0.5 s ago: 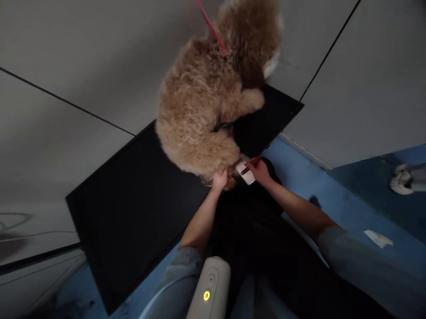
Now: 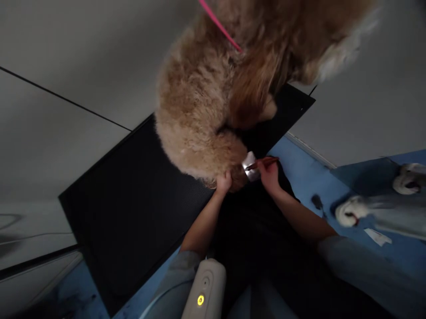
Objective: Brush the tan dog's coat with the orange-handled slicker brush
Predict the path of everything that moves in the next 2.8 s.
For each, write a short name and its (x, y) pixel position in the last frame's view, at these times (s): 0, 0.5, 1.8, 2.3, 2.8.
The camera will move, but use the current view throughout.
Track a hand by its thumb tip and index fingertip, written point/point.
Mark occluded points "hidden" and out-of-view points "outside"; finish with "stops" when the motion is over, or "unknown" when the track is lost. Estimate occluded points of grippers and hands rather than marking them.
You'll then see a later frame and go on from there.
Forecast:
orange-handled slicker brush: (257, 165) (267, 165) (354, 183) (314, 184) (330, 182)
tan curly-haired dog: (213, 89) (239, 71) (289, 65) (292, 63) (295, 60)
left hand: (227, 167)/(231, 167) (231, 155)/(234, 156) (277, 160)/(278, 161) unknown
right hand: (256, 161)/(259, 161) (262, 161)/(266, 162) (348, 176)/(350, 179) (346, 184)/(348, 181) (341, 185)/(348, 180)

